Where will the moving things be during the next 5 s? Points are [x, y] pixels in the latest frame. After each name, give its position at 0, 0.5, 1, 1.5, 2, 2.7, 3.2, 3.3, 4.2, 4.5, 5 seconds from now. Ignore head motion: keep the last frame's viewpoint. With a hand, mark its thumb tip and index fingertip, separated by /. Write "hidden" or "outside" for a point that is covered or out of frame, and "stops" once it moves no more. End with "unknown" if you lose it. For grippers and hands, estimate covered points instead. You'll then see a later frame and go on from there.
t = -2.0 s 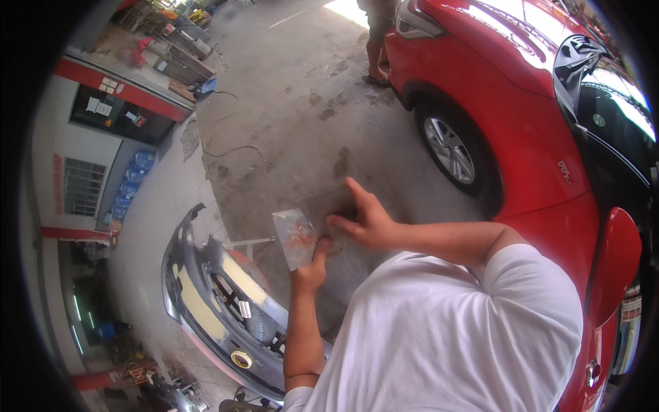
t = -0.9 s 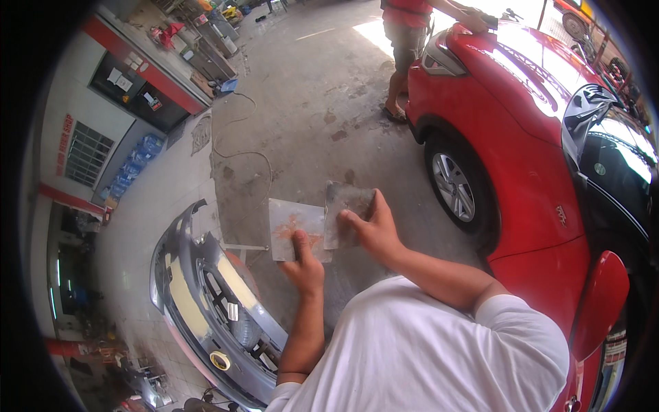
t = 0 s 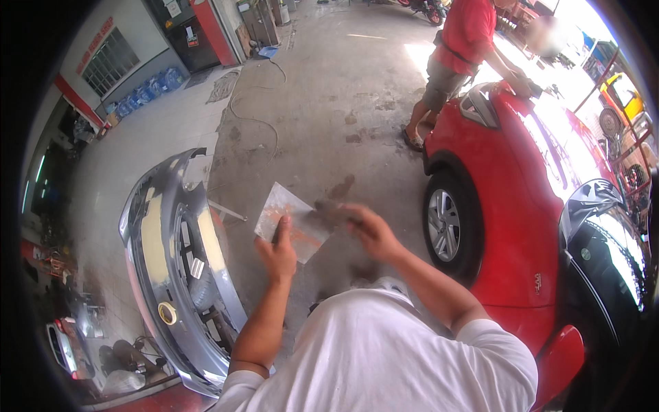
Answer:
shiny metal putty spreader with orange stains: [291, 221] [299, 246] [290, 246] [266, 295] [266, 281] [242, 223] [216, 285] [220, 293] hidden hidden hidden
dark mottled metal putty spreader: [332, 213] [359, 227] [325, 226] [288, 279] [276, 263] [252, 203] [201, 261] [199, 272] [244, 250] [239, 285] [231, 270]
left hand: [287, 221]/[283, 214] [282, 242]/[290, 235] [336, 280]/[317, 251] [261, 311]/[269, 315] [222, 277]/[215, 272] [232, 303]/[234, 305] [222, 311]/[228, 304] [211, 306]/[215, 297] [272, 379]/[274, 382] [238, 382]/[240, 385] [239, 382]/[240, 385]
right hand: [350, 230]/[340, 212] [381, 240]/[365, 226] [339, 230]/[321, 231] [286, 284]/[283, 282] [279, 281]/[278, 272] [263, 224]/[253, 217] [200, 262]/[207, 265] [199, 271]/[208, 273] [235, 248]/[244, 245] [239, 296]/[239, 278] [236, 281]/[231, 262]

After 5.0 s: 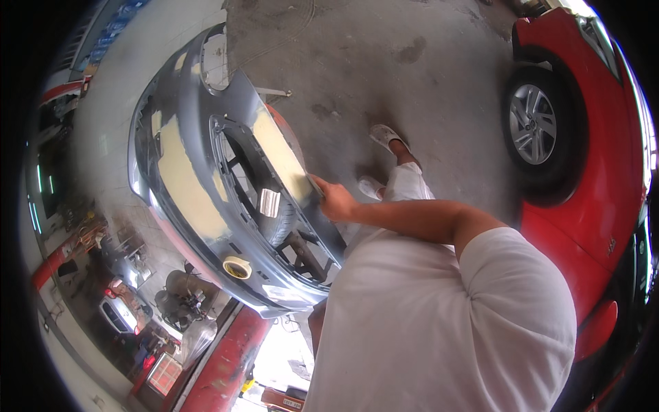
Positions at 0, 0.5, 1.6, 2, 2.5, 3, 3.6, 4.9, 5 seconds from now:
dark mottled metal putty spreader: [315, 186] [303, 161] [274, 63] [268, 88] [295, 92] [255, 77] [274, 108] [307, 161] [308, 165]
left hand: [330, 307]/[327, 306] [338, 298]/[337, 298] [346, 280]/[344, 281] [348, 279]/[346, 280] [350, 280]/[349, 282] [352, 280]/[352, 282] [356, 282]/[356, 284] [354, 300]/[355, 300] [354, 300]/[355, 301]
right hand: [326, 202]/[311, 175] [313, 176]/[298, 151] [289, 75]/[272, 62] [285, 91]/[261, 87] [309, 88]/[292, 90] [263, 76]/[256, 82] [272, 92]/[266, 98] [311, 154]/[304, 157] [312, 159]/[306, 161]

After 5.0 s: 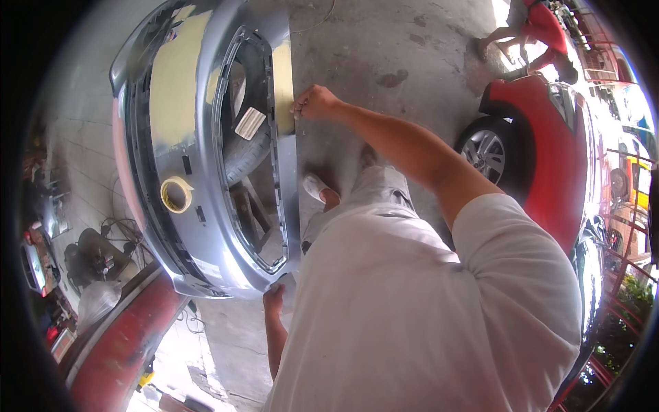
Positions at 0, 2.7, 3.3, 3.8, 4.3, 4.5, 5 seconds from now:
shiny metal putty spreader with orange stains: [285, 291] [491, 74] [538, 89] [540, 81] [529, 73] [530, 77] [536, 74]
dark mottled metal putty spreader: [295, 108] [519, 93] [538, 80] [548, 76] [545, 72] [540, 74] [549, 82]
left hand: [282, 285]/[282, 287] [498, 74]/[474, 62] [544, 94]/[539, 90] [544, 89]/[540, 74] [538, 85]/[531, 80] stops
right hand: [303, 103]/[294, 105] [528, 102]/[519, 90] [543, 75]/[536, 71] [549, 72]/[546, 67] [548, 70]/[543, 62] [543, 71]/[537, 64] [551, 79]/[548, 72]

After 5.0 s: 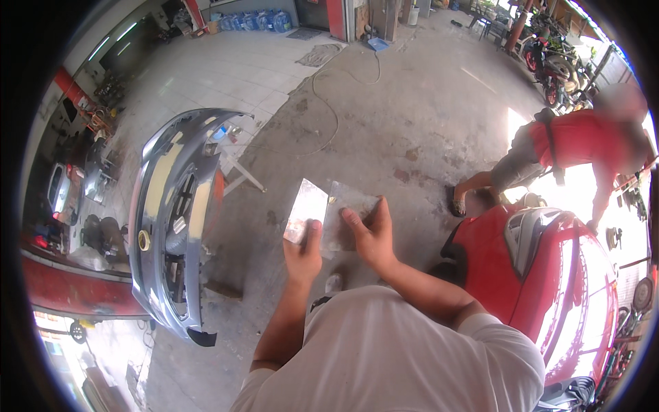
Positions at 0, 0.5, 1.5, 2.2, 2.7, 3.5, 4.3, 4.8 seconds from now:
shiny metal putty spreader with orange stains: [306, 211] [325, 229] [306, 237] [292, 238] [294, 248] [271, 253] [305, 226] [300, 191]
dark mottled metal putty spreader: [349, 215] [364, 223] [340, 218] [326, 215] [312, 225] [333, 234] [358, 241] [325, 219]
left hand: [315, 224]/[314, 218] [331, 246]/[327, 219] [312, 252]/[307, 235] [304, 248]/[300, 246] [308, 258]/[306, 244] [265, 237]/[269, 237] [289, 240]/[300, 231] [237, 222]/[247, 226]
right hand: [345, 211]/[358, 202] [360, 219]/[375, 211] [336, 212]/[352, 202] [325, 211]/[337, 202] [312, 231]/[323, 218] [352, 244]/[330, 241] [334, 224]/[327, 232] [318, 201]/[315, 206]

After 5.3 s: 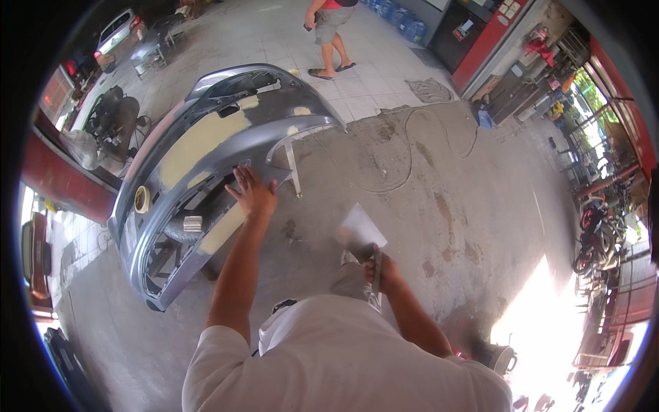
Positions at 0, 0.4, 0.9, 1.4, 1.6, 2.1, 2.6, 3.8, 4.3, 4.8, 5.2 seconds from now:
shiny metal putty spreader with orange stains: [359, 230] [402, 166] [372, 117] [389, 99] [389, 79] [421, 50] [372, 31] [363, 13] outside [366, 3] [360, 1]
dark mottled metal putty spreader: [375, 270] [420, 199] [396, 134] [410, 112] [425, 97] [444, 63] [394, 42] [340, 26] [343, 3] [336, 9] [345, 2]
left hand: [273, 185]/[247, 169] [333, 212]/[330, 205] [376, 130]/[369, 113] [393, 43]/[386, 37] [423, 60]/[419, 57] [364, 60]/[361, 63] [387, 35]/[363, 26] [366, 19]/[357, 8] outside [370, 7]/outside [363, 3]/outside
right hand: [377, 246]/[372, 255] [415, 178]/[411, 183] [385, 117]/[386, 125] [399, 95]/[401, 102] [414, 82]/[415, 86] [434, 50]/[436, 57] [381, 36]/[382, 39] [338, 21]/[331, 27] [349, 2]/[337, 2] [333, 1]/[323, 7] outside/[338, 5]

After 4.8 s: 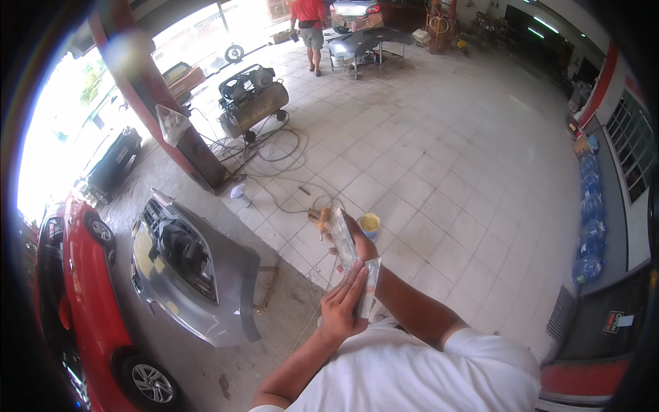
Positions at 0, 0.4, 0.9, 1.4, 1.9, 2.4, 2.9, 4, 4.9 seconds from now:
shiny metal putty spreader with orange stains: [369, 288] [328, 284] [275, 243] [336, 266] [327, 258] [313, 261] [373, 283] [300, 270] [319, 326]
dark mottled metal putty spreader: [343, 236] [315, 254] [310, 274] [336, 218] [331, 226] [343, 261] [345, 230] [322, 270] [337, 320]
left hand: [364, 303]/[360, 267] [330, 291]/[318, 263] [275, 260]/[277, 248] [336, 275]/[334, 253] [327, 267]/[329, 251] [317, 273]/[299, 239] [369, 304]/[372, 264] [312, 293]/[306, 253] [322, 337]/[331, 293]
right hand: [346, 218]/[336, 211] [316, 263]/[307, 246] [311, 268]/[307, 242] [347, 221]/[330, 195] [334, 258]/[334, 220] [340, 282]/[335, 242] [353, 206]/[320, 211] [336, 280]/[320, 220] [337, 345]/[318, 250]

